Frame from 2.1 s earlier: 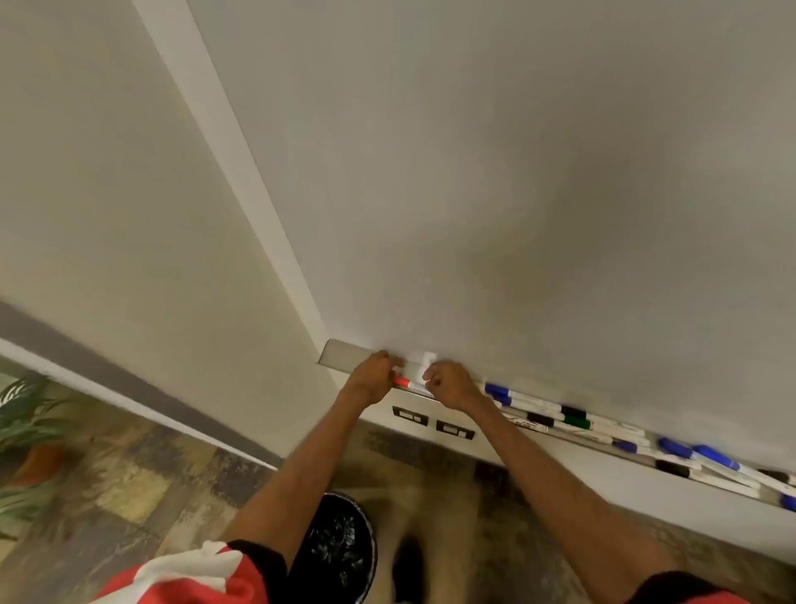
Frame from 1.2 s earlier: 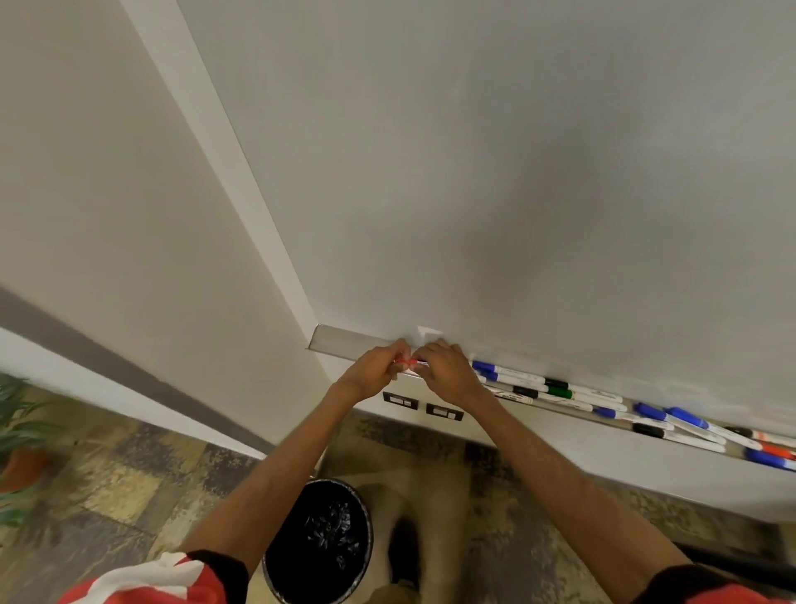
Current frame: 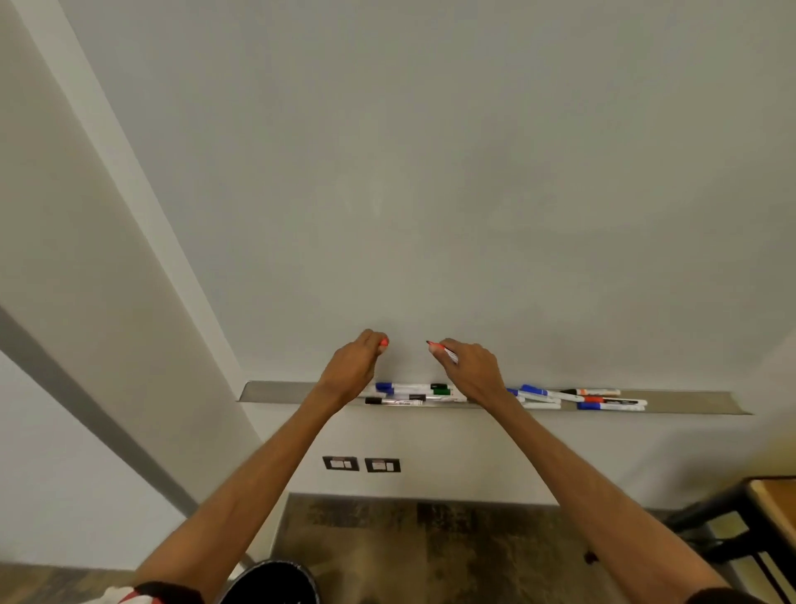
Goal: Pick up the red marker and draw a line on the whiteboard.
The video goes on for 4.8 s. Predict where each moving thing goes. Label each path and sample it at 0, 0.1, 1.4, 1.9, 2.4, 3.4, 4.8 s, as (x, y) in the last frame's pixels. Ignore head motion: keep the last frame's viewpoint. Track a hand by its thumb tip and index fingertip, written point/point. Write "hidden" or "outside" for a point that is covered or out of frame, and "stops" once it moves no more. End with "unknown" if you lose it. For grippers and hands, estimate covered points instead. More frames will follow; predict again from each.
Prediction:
white marker with red tip: (448, 352) (449, 329) outside outside outside (526, 12) outside
red marker cap: (384, 342) (388, 319) outside outside outside stops
left hand: (379, 344)/(382, 345) (386, 324)/(386, 328) outside outside outside outside outside
right hand: (434, 345)/(438, 356) (434, 319)/(437, 335) outside outside outside outside outside

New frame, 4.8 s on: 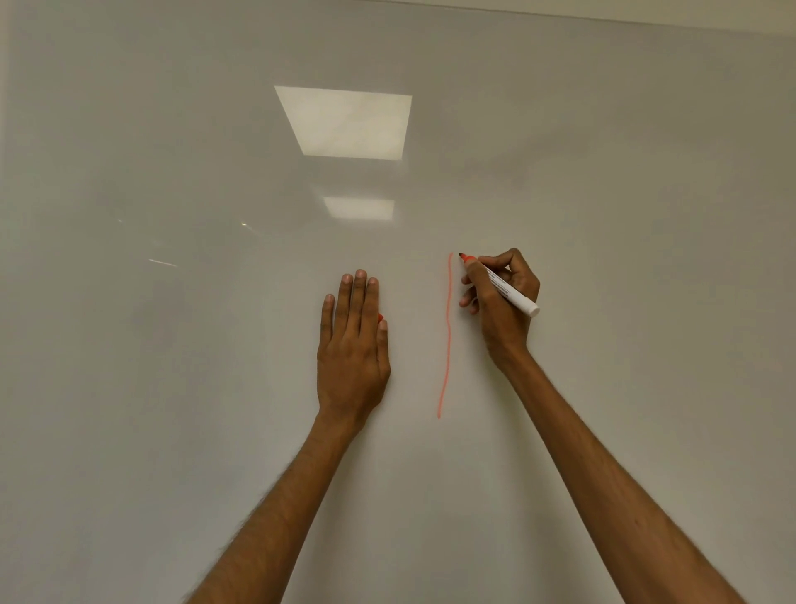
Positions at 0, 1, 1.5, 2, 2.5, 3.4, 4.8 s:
white marker with red tip: (501, 285) (498, 321) (499, 347) (504, 385) (506, 401) (507, 296) (511, 331)
right hand: (472, 262)/(478, 274) (470, 300)/(482, 318) (471, 326)/(483, 346) (471, 364)/(486, 383) (464, 391)/(488, 407) (473, 285)/(482, 288) (477, 320)/(487, 326)

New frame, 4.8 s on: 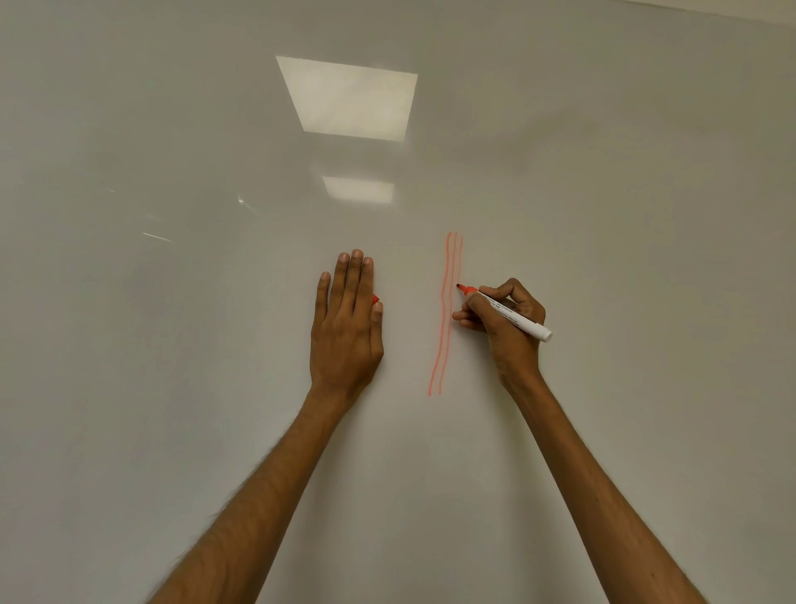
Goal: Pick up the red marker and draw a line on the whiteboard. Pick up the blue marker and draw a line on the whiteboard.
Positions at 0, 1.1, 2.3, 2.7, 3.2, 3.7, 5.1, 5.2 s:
white marker with red tip: (505, 313) (507, 385) (521, 482) outside outside outside outside outside
red marker cap: (376, 300) (376, 300) (340, 452) outside outside outside outside outside
left hand: (369, 300)/(359, 260) (369, 302)/(359, 261) (349, 465)/(351, 446) outside outside outside outside outside
right hand: (472, 300)/(481, 307) (470, 376)/(487, 387) (475, 445)/(467, 448) outside outside outside outside outside

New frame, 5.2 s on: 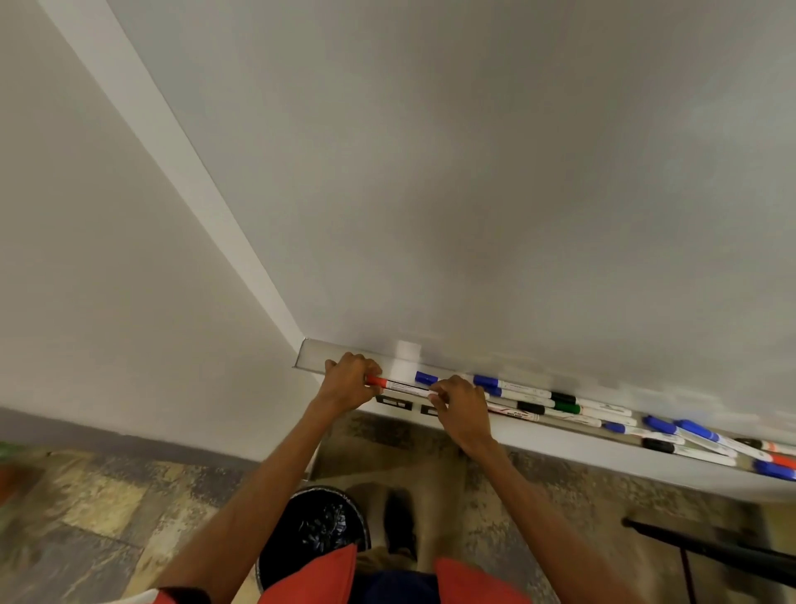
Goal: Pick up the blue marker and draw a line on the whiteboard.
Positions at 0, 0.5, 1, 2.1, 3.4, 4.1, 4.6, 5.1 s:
white marker with red tip: (409, 389) hidden hidden (445, 444) hidden hidden hidden hidden
white marker with blue tip: (445, 382) (443, 387) (455, 376) (602, 474) hidden hidden hidden hidden
blue marker cap: (427, 377) (429, 384) (434, 371) (572, 465) hidden hidden hidden hidden
left hand: (382, 384)/(379, 373) (420, 377)/(425, 373) (429, 370)/(437, 366) (585, 482)/(588, 457) unknown
right hand: (431, 392)/(431, 392) (450, 393)/(447, 387) (447, 378)/(450, 368) (600, 485)/(596, 500) unknown

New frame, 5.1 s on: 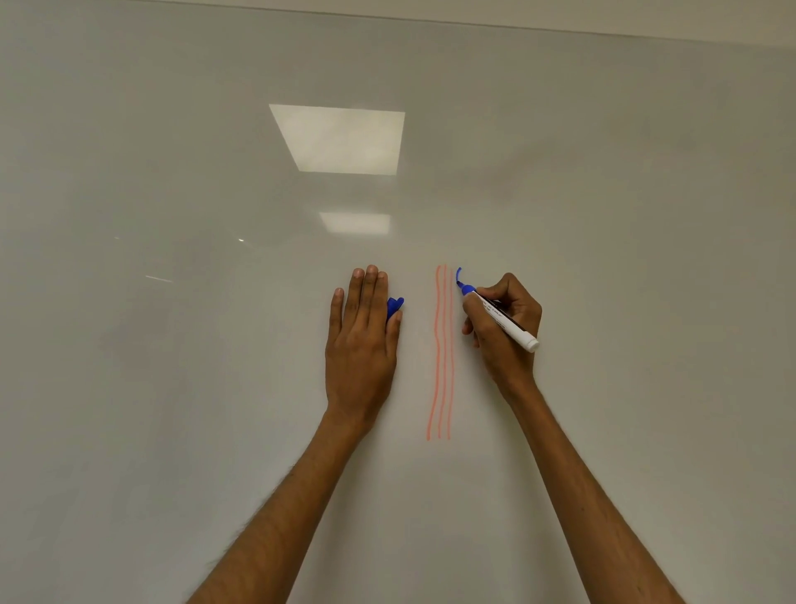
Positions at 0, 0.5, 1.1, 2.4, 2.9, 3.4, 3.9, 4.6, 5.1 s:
white marker with blue tip: (500, 318) (504, 351) (510, 386) (526, 429) (530, 301) (518, 295) (515, 303) (522, 342) (523, 364)
right hand: (469, 299)/(479, 308) (473, 332)/(484, 340) (477, 369)/(489, 377) (486, 425)/(505, 437) (499, 285)/(504, 292) (486, 280)/(490, 285) (482, 290)/(487, 296) (488, 325)/(494, 334) (488, 349)/(497, 358)

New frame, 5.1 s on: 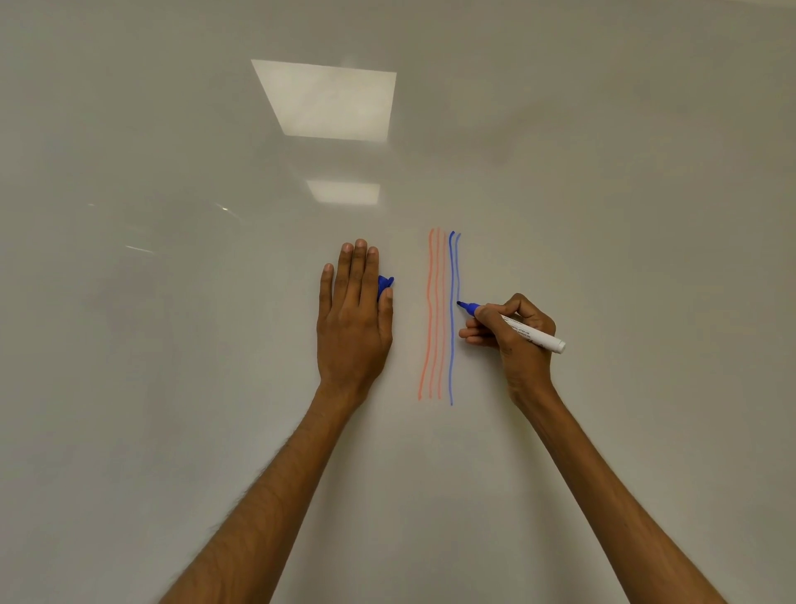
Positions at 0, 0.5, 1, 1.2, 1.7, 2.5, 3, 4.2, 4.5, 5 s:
white marker with blue tip: (512, 326) (516, 353) (519, 382) (519, 391) (522, 405) (527, 396) (530, 372) (526, 278) (524, 263) (530, 260)
right hand: (479, 312)/(488, 321) (483, 342)/(493, 354) (484, 374)/(498, 384) (483, 384)/(492, 392) (486, 401)/(502, 410) (490, 390)/(499, 400) (495, 364)/(506, 373) (489, 271)/(498, 277) (489, 253)/(495, 259) (497, 246)/(499, 248)

